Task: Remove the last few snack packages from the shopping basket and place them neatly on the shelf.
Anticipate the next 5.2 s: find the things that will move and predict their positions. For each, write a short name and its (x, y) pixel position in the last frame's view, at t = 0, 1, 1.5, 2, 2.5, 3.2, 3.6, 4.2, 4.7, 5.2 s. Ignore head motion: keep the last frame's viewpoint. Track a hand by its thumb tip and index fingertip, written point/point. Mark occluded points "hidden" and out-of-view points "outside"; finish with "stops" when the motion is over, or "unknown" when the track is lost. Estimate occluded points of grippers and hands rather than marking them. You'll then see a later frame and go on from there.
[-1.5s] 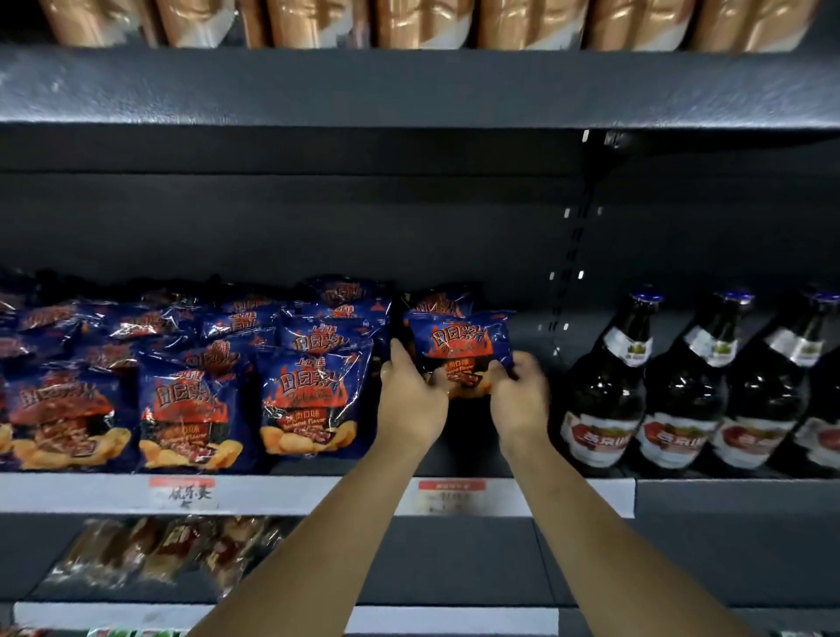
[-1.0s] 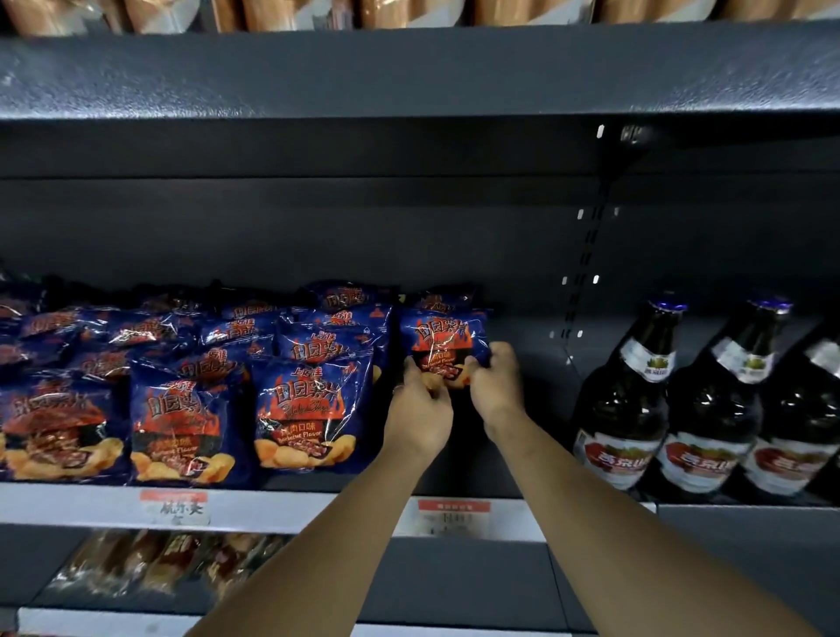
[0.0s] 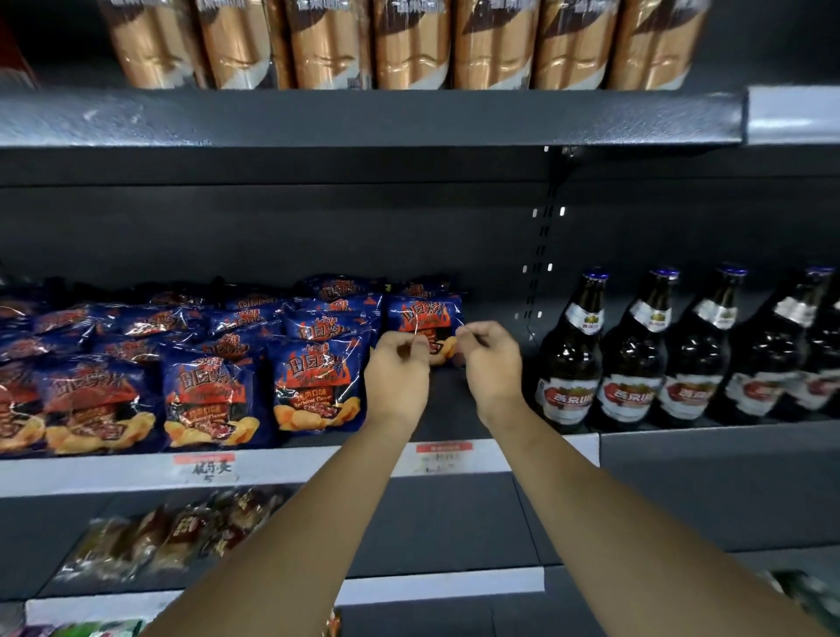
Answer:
blue chip bag: hidden outside outside outside outside (347, 632) (428, 451) (430, 349) stops
left hand: (421, 335)/(426, 339) outside outside outside outside (323, 611)/(319, 603) (396, 439)/(384, 425) (429, 379)/(414, 355) (430, 379)/(410, 351) (411, 362)/(412, 365)
right hand: (457, 332)/(454, 332) outside outside outside outside (379, 594)/(397, 570) (461, 432)/(475, 409) (447, 343)/(459, 321) (449, 346)/(482, 324) (454, 342)/(450, 338)

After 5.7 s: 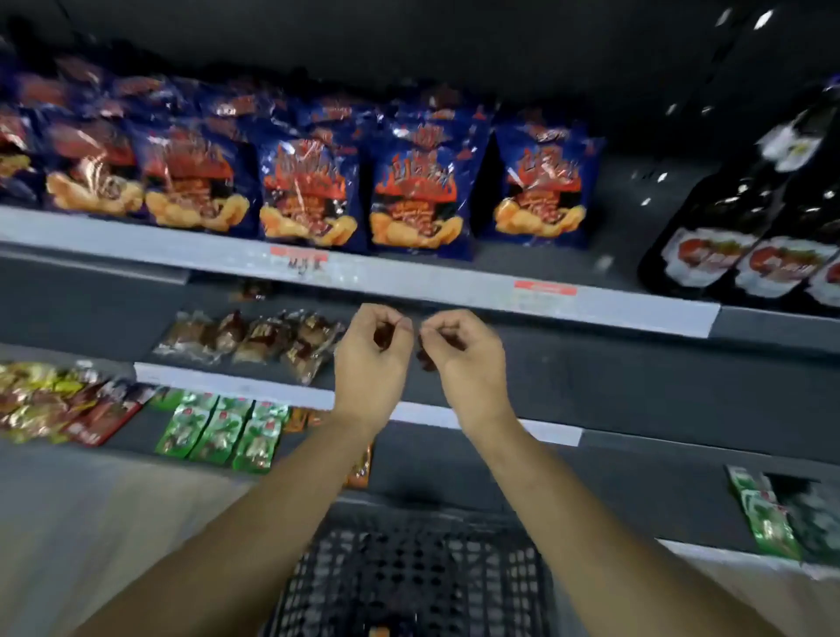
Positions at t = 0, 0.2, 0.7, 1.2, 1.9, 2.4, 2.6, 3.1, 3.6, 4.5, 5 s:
blue chip bag: outside outside outside outside (355, 562) (383, 438) (429, 374) (578, 216) (550, 192) (550, 199) (545, 203)
left hand: (404, 321)/(404, 328) (347, 417)/(348, 421) (347, 586)/(341, 590) outside (342, 542)/(339, 529) (354, 415)/(358, 399) (396, 340)/(395, 328) (551, 234)/(535, 189) (524, 227)/(521, 168) (545, 212)/(521, 174) (534, 184)/(533, 185)
right hand: (427, 337)/(422, 336) (383, 430)/(378, 433) (372, 590)/(370, 590) (365, 630)/(366, 630) (383, 548)/(379, 538) (422, 424)/(417, 410) (482, 360)/(475, 342) (624, 208)/(626, 188) (584, 183)/(589, 164) (598, 184)/(628, 172) (621, 173)/(624, 166)

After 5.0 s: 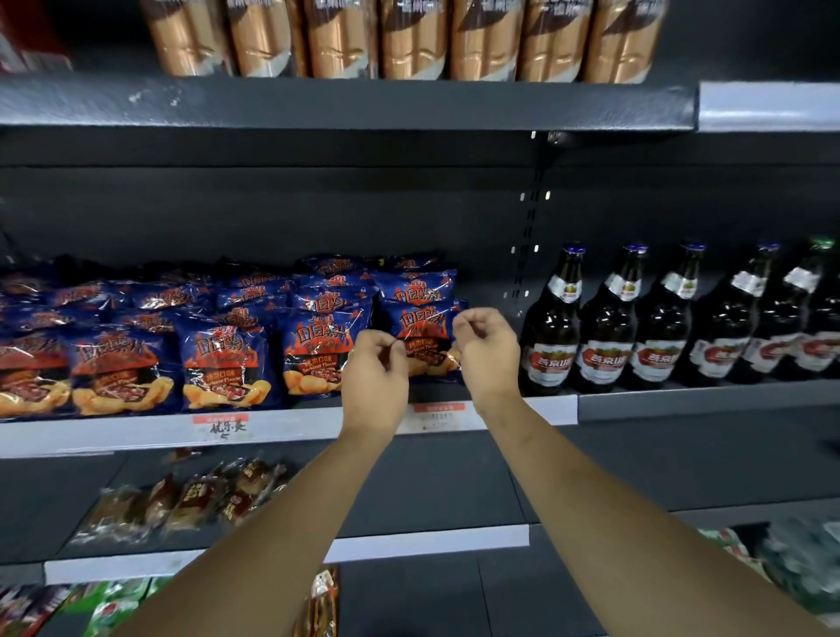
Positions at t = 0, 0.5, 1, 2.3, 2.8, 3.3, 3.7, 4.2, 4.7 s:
blue chip bag: outside outside outside outside outside (330, 604) (342, 486) (425, 357) (431, 350)
left hand: (396, 341)/(396, 341) (296, 432)/(296, 438) outside outside outside (310, 574)/(311, 583) (326, 474)/(324, 472) (400, 364)/(396, 356) (398, 366)/(382, 352)
right hand: (460, 320)/(457, 318) (346, 436)/(337, 437) outside outside outside (346, 569)/(358, 563) (390, 428)/(389, 418) (452, 365)/(455, 353) (457, 357)/(460, 360)

